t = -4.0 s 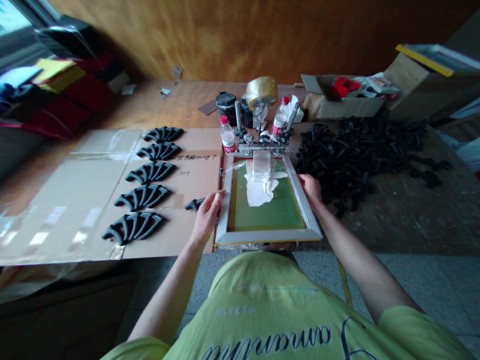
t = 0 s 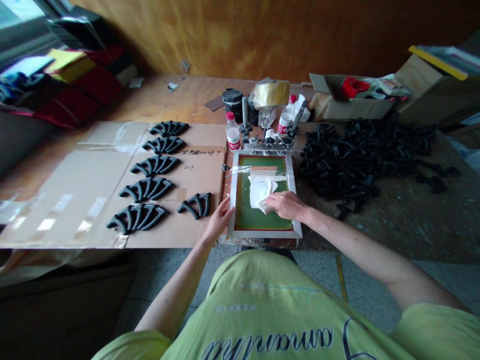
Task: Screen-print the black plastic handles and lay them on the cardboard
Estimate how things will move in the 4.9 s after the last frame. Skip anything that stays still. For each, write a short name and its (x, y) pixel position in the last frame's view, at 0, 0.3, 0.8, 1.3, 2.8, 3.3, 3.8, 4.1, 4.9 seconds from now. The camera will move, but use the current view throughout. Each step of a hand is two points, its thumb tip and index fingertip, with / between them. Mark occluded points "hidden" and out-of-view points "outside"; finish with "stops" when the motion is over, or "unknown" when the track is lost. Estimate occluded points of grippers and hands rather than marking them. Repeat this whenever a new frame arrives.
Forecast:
screen-printing frame with green mesh: (263, 194) (263, 195) (268, 194) (282, 120) (274, 171) (264, 195) (263, 194) (265, 194) (279, 123)
wooden squeegee: (263, 180) (263, 179) (265, 160) (265, 160) (265, 160) (260, 177) (263, 179) (261, 173) hidden
black plastic handle: hidden hidden hidden (265, 195) hidden (183, 216) stops
left hand: (235, 208)/(230, 199) (234, 208)/(230, 199) (221, 192)/(228, 194) (220, 157)/(231, 157) (202, 155)/(224, 160) (236, 208)/(231, 200) (235, 208)/(233, 203) (234, 206)/(228, 198) (248, 177)/(253, 183)
right hand: (271, 202)/(268, 204) (270, 202)/(263, 202) (286, 152)/(287, 142) (272, 195)/(275, 196) (273, 198)/(266, 196) (265, 183)/(262, 176) (272, 199)/(264, 199) (265, 181)/(260, 168) (271, 195)/(273, 196)

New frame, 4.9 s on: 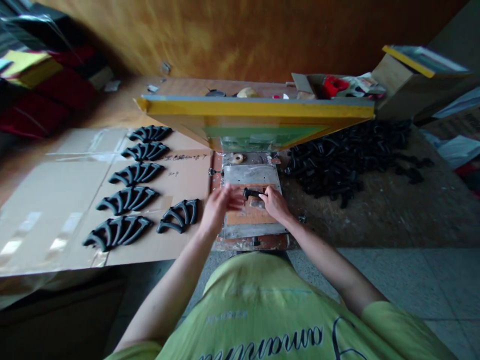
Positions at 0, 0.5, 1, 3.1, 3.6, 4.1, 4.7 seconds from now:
screen-printing frame with green mesh: (253, 124) (253, 124) (253, 124) (253, 124) (259, 150) (251, 198) (252, 196)
wooden squeegee: hidden hidden hidden (254, 130) (254, 130) (246, 177) (251, 179)
fan-shaped bunch of black handles: (182, 213) (182, 213) (178, 214) (182, 134) stops
black plastic handle: (253, 194) (178, 231) (163, 236) hidden hidden hidden hidden
black plastic handle: hidden (308, 184) (283, 185) (250, 198) (251, 197) hidden hidden
left hand: (231, 181)/(239, 186) (181, 226)/(186, 230) (174, 231)/(173, 234) (207, 151)/(206, 149) (179, 138)/(206, 151) (224, 205)/(217, 197) (222, 206)/(220, 200)
right hand: (260, 197)/(262, 197) (313, 185)/(304, 183) (287, 189)/(281, 181) (259, 200)/(247, 190) (260, 209)/(254, 202) (252, 181)/(251, 173) (262, 202)/(255, 204)

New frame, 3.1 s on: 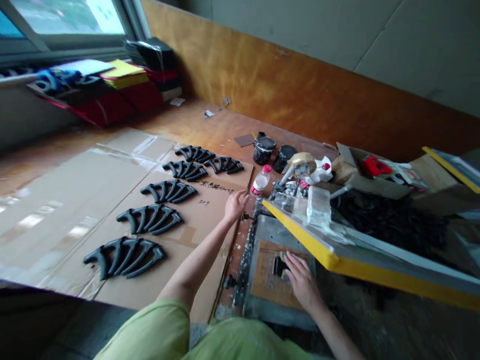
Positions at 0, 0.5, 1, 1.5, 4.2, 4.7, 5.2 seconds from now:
screen-printing frame with green mesh: (353, 245) (355, 268) (287, 273) (286, 268) (378, 251) stops
wooden squeegee: (319, 205) (319, 205) (287, 244) (291, 249) (271, 183) stops
black plastic handle: (281, 266) (292, 277) hidden hidden hidden (222, 254) (221, 261)
black plastic handle: hidden hidden hidden hidden (376, 269) (372, 274) (286, 271)
left hand: (248, 195)/(246, 191) (272, 225)/(278, 230) (256, 273)/(245, 251) (253, 272)/(246, 254) unknown
right hand: (289, 272)/(280, 255) (293, 290)/(286, 275) (292, 251)/(292, 241) (298, 282)/(289, 282) (369, 274)/(363, 272) (362, 278)/(357, 265) (291, 272)/(280, 264)

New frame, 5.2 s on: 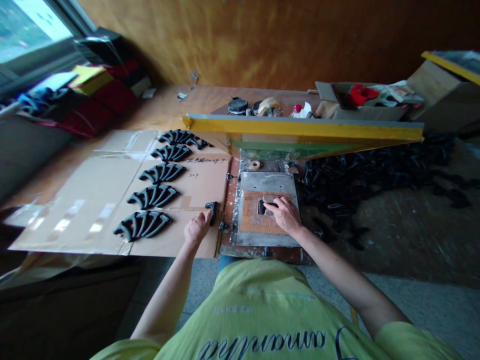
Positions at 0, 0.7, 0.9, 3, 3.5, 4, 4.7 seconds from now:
screen-printing frame with green mesh: (289, 137) (270, 208) (267, 208) (285, 133) (285, 133) (272, 201) (266, 206)
wooden squeegee: (247, 141) (247, 141) (268, 181) hidden hidden (269, 166) (266, 190)
black plastic handle: (266, 207) hidden hidden hidden (203, 219) stops
black plastic handle: hidden hidden hidden (306, 186) (272, 207) hidden hidden
left hand: (211, 213)/(207, 221) (225, 194)/(234, 196) (236, 209)/(231, 198) unknown
right hand: (273, 208)/(264, 205) (307, 186)/(305, 184) (282, 181)/(282, 168) (304, 198)/(296, 193) (280, 206)/(271, 201) (305, 182)/(300, 177) (275, 212)/(271, 214)

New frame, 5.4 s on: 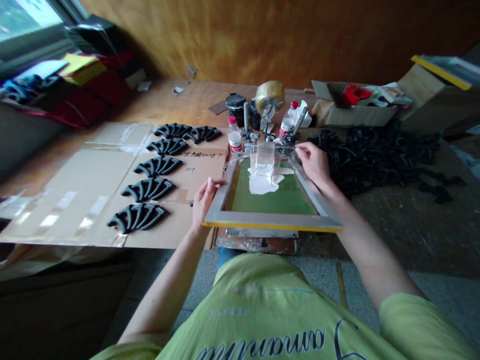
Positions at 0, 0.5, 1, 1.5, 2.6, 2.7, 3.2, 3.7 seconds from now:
screen-printing frame with green mesh: (269, 189) (279, 125) (279, 125) (279, 125) (261, 198) (262, 198) (263, 198) (280, 124)
wooden squeegee: (265, 157) hidden hidden hidden (263, 182) (263, 182) (259, 178) hidden
black plastic handle: hidden (263, 195) (181, 213) (192, 210) stops
black plastic handle: hidden hidden (313, 211) (269, 202) hidden hidden hidden (264, 200)
left hand: (212, 180)/(224, 184) (253, 191)/(257, 198) (190, 210)/(192, 218) (207, 179)/(204, 186) (233, 208)/(229, 199) (233, 208)/(230, 200) (232, 205)/(227, 196) (205, 129)/(221, 131)
right hand: (296, 152)/(294, 149) (266, 201)/(268, 200) (316, 220)/(313, 212) (275, 200)/(268, 196) (273, 203)/(268, 206) (273, 204)/(270, 207) (263, 186)/(258, 173) (276, 195)/(283, 195)

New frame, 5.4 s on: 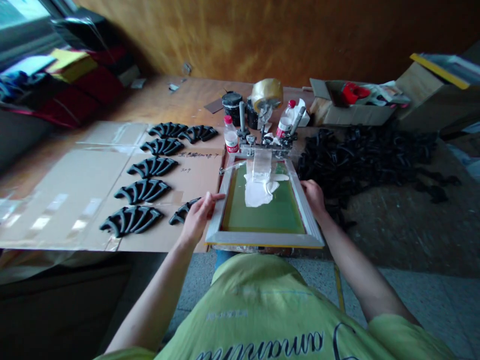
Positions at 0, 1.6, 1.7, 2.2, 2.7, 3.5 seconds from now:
screen-printing frame with green mesh: (263, 199) (274, 158) (274, 124) (278, 127) stops
black plastic handle: (206, 208) (206, 208) (206, 208) (206, 208) (206, 208) (199, 201)
black plastic handle: (178, 216) (178, 216) (178, 216) (178, 216) (178, 216) (171, 209)
black plastic handle: hidden (264, 202) (262, 201) (224, 215) (172, 225) (170, 219)
left hand: (211, 194)/(222, 194) (196, 145)/(217, 149) (196, 130)/(216, 132) (228, 211)/(235, 217) (180, 220)/(187, 233) (206, 211)/(197, 209)
right hand: (292, 184)/(289, 181) (282, 185)/(287, 188) (270, 202)/(276, 201) (261, 212)/(262, 215) (305, 200)/(297, 200) (262, 201)/(254, 200)

